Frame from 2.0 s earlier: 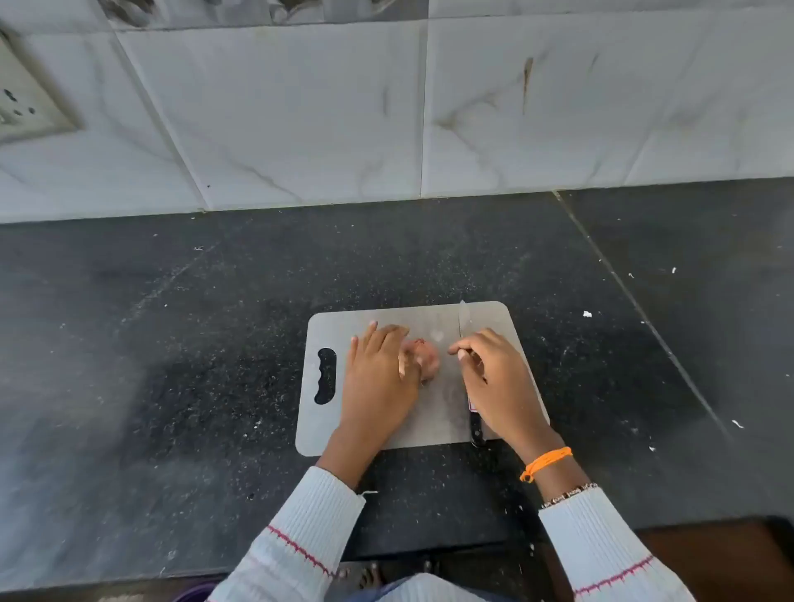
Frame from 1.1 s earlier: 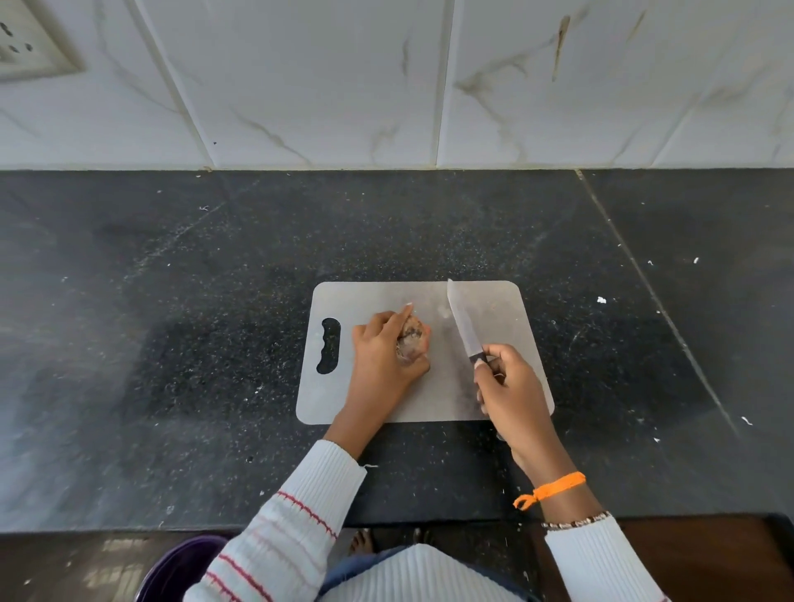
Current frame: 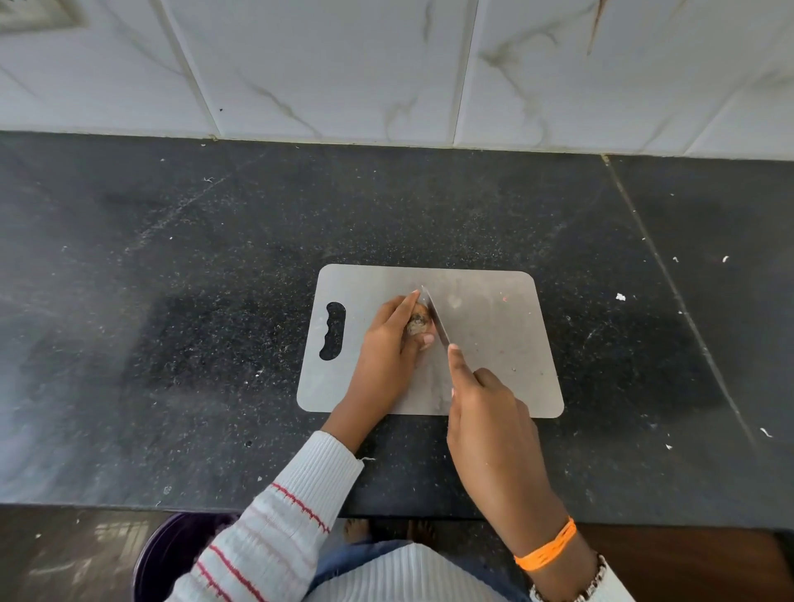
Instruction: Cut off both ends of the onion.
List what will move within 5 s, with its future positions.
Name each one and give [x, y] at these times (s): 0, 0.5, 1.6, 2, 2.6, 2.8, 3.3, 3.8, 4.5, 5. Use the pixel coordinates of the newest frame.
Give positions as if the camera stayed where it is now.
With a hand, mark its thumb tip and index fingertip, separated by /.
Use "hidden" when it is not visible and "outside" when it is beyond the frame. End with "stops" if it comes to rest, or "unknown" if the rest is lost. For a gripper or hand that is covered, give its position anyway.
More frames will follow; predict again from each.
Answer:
red onion: [418, 321] [419, 322] [406, 336] [413, 351] [412, 354] [413, 353] [408, 337] [417, 339] stops
black-handled knife: [444, 338] [439, 326] [459, 338] [454, 325] [448, 310] [461, 309] [469, 322] [466, 344] [452, 360] [450, 352]
left hand: [422, 333]/[415, 287] [423, 334]/[421, 291] [428, 351]/[406, 307] [442, 352]/[411, 326] [428, 354]/[429, 337] [430, 361]/[429, 331] [424, 344]/[404, 301] [410, 329]/[410, 294] [429, 352]/[411, 309] [429, 354]/[417, 310]
right hand: [446, 388]/[457, 323] [449, 368]/[449, 310] [459, 357]/[463, 320] [449, 334]/[448, 326] [445, 341]/[450, 311] [450, 329]/[466, 308] [471, 336]/[471, 312] [469, 357]/[463, 327] [459, 398]/[453, 349] [458, 400]/[452, 346]

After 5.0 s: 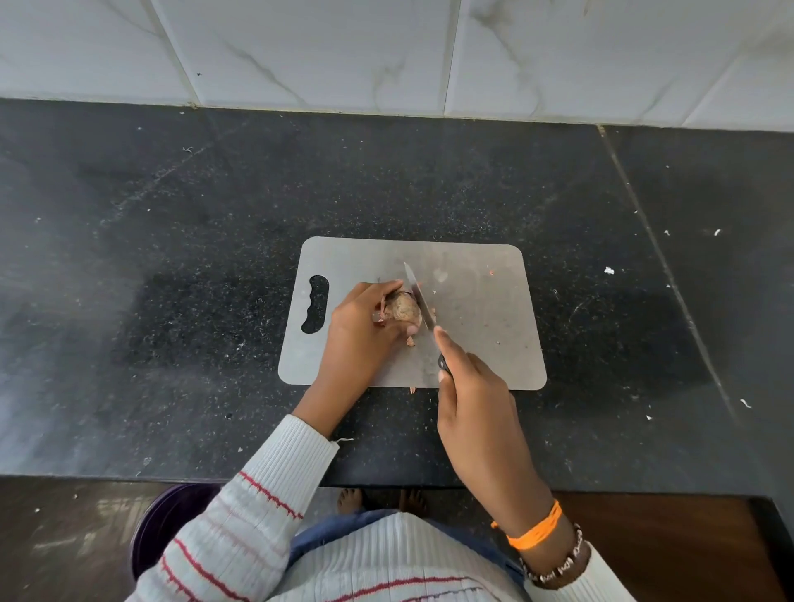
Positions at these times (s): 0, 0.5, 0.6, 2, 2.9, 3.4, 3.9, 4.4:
black-handled knife: [431, 323] [411, 300] [417, 306] [416, 299] [435, 301] [429, 309] [431, 303] [425, 301]
left hand: [412, 327]/[400, 282] [392, 322]/[390, 280] [393, 323]/[394, 281] [392, 318]/[395, 277] [398, 316]/[397, 280] [403, 319]/[398, 279] stops
right hand: [438, 371]/[433, 316] [422, 354]/[418, 290] [425, 363]/[419, 295] [421, 357]/[423, 289] [448, 336]/[443, 293] [440, 352]/[436, 300] [439, 348]/[436, 293] [433, 353]/[431, 294]

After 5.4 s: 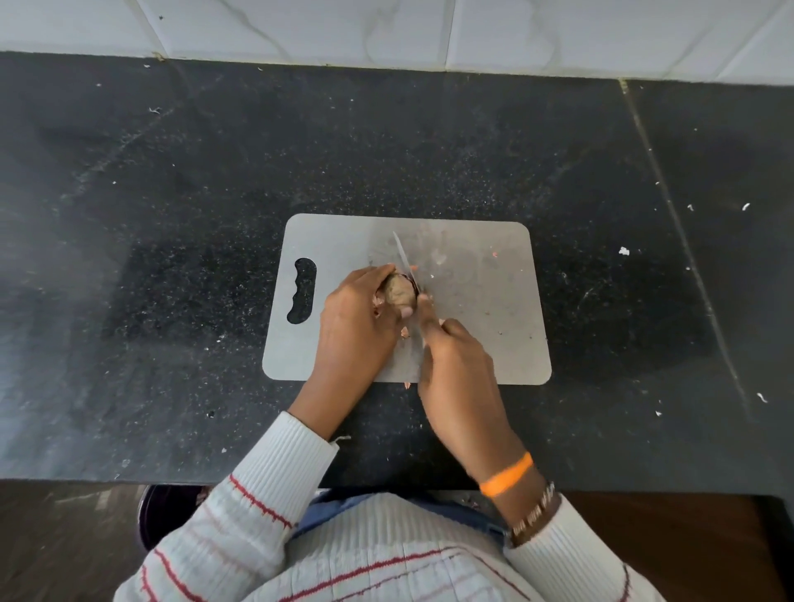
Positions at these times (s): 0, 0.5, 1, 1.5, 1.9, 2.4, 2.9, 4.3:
red onion: [398, 292] [393, 298] [398, 308] [402, 306] [395, 291] [399, 301] [402, 287] [405, 286]
black-handled knife: [416, 285] [442, 292] [432, 319] [430, 325] [407, 323] [432, 312] [438, 323] [477, 285]
left hand: [390, 304]/[390, 263] [401, 309]/[383, 266] [411, 330]/[392, 281] [383, 286]/[421, 294] [380, 266]/[424, 287] [404, 313]/[415, 275] [382, 274]/[405, 276] [382, 265]/[407, 275]
right hand: [424, 346]/[421, 283] [451, 338]/[452, 287] [453, 349]/[443, 298] [446, 351]/[437, 301] [422, 379]/[423, 309] [458, 346]/[435, 293] [457, 366]/[444, 301] [484, 315]/[490, 265]

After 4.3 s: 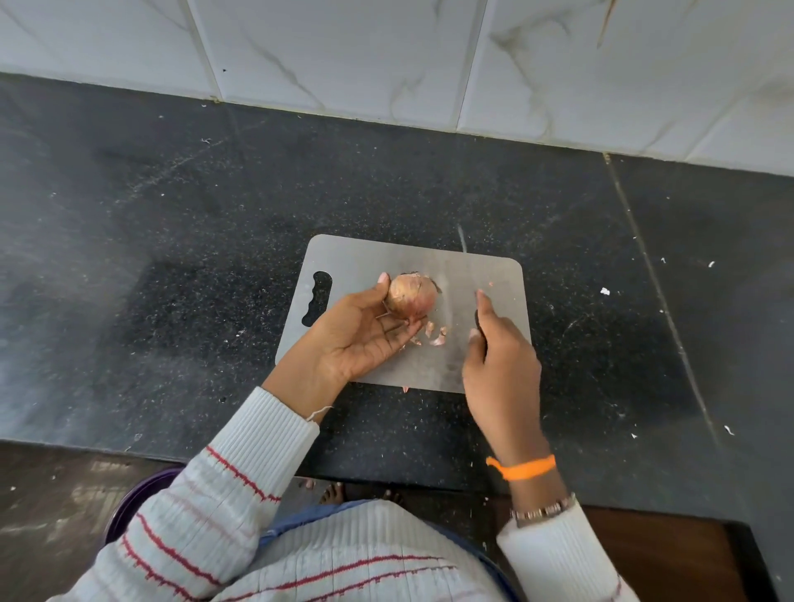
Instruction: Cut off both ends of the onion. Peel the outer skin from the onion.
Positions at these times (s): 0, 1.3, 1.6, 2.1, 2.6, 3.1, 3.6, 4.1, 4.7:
red onion: [412, 295] [418, 327] [424, 324] [424, 329] [426, 317] [438, 326] [430, 331] [440, 319] [429, 335]
black-handled knife: [474, 295] [431, 299] stops
left hand: [394, 275]/[414, 287] [397, 290]/[422, 298] [429, 315]/[422, 296] [403, 303]/[423, 297] [419, 304]/[415, 303] [388, 307]/[390, 290] [413, 305]/[412, 308] [388, 297]/[400, 288] [421, 302]/[421, 309]
right hand: [479, 328]/[486, 285] [406, 348]/[427, 305] [415, 342]/[435, 305] [407, 347]/[436, 314] [418, 334]/[434, 295] [430, 348]/[434, 303] [410, 342]/[431, 307] [465, 323]/[441, 298] [408, 347]/[428, 310]

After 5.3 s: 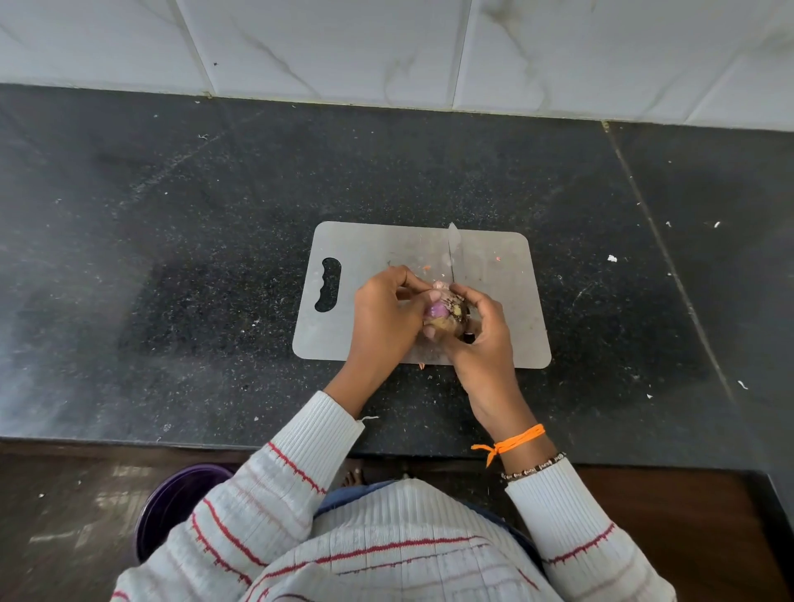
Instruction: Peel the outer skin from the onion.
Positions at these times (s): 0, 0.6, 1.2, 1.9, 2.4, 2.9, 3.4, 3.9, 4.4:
red onion: [445, 314] [456, 293] [449, 288] [429, 293] [429, 294] [424, 298] [426, 299] [415, 285] [414, 296]
left hand: [433, 289]/[429, 292] [400, 285]/[422, 269] [460, 315]/[449, 271] [446, 314]/[440, 278] [441, 308]/[434, 275] [439, 308]/[430, 274] [435, 315]/[434, 279] [416, 299]/[420, 271] [419, 305]/[424, 278]
right hand: [421, 326]/[450, 283] [471, 290]/[446, 271] [469, 283]/[455, 286] [444, 291]/[446, 283] [458, 289]/[453, 278] [453, 302]/[447, 288] [455, 294]/[453, 289] [464, 290]/[459, 284] [430, 290]/[428, 282]

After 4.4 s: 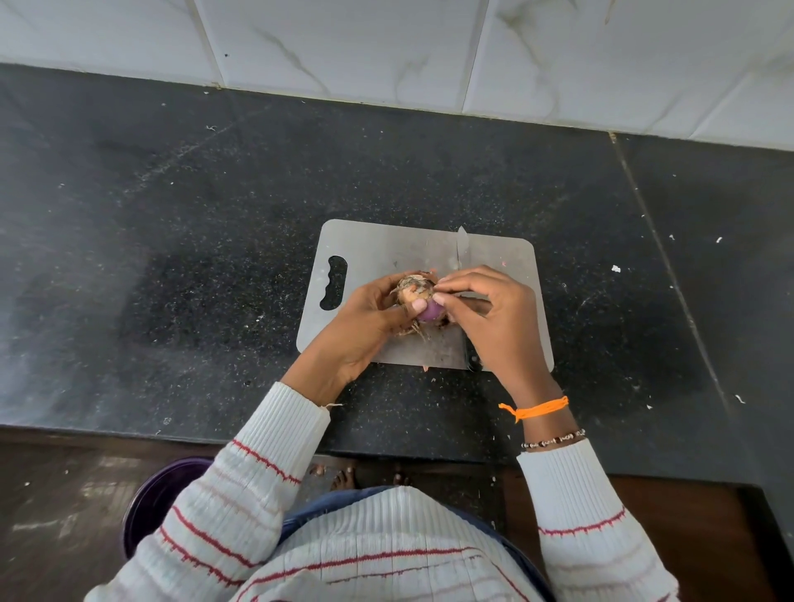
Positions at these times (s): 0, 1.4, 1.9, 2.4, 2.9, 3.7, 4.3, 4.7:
left hand: [427, 307]/[432, 280] [434, 311]/[442, 276] [416, 268]/[436, 283] [432, 286]/[427, 290] [445, 323]/[414, 269] [447, 330]/[421, 273] [442, 334]/[420, 274] [443, 328]/[421, 270]
right hand: [438, 293]/[436, 285] [465, 283]/[466, 287] [438, 288]/[437, 271] [453, 283]/[456, 277] [444, 291]/[449, 279] [448, 290]/[450, 286] [456, 290]/[455, 301] [445, 292]/[447, 296]

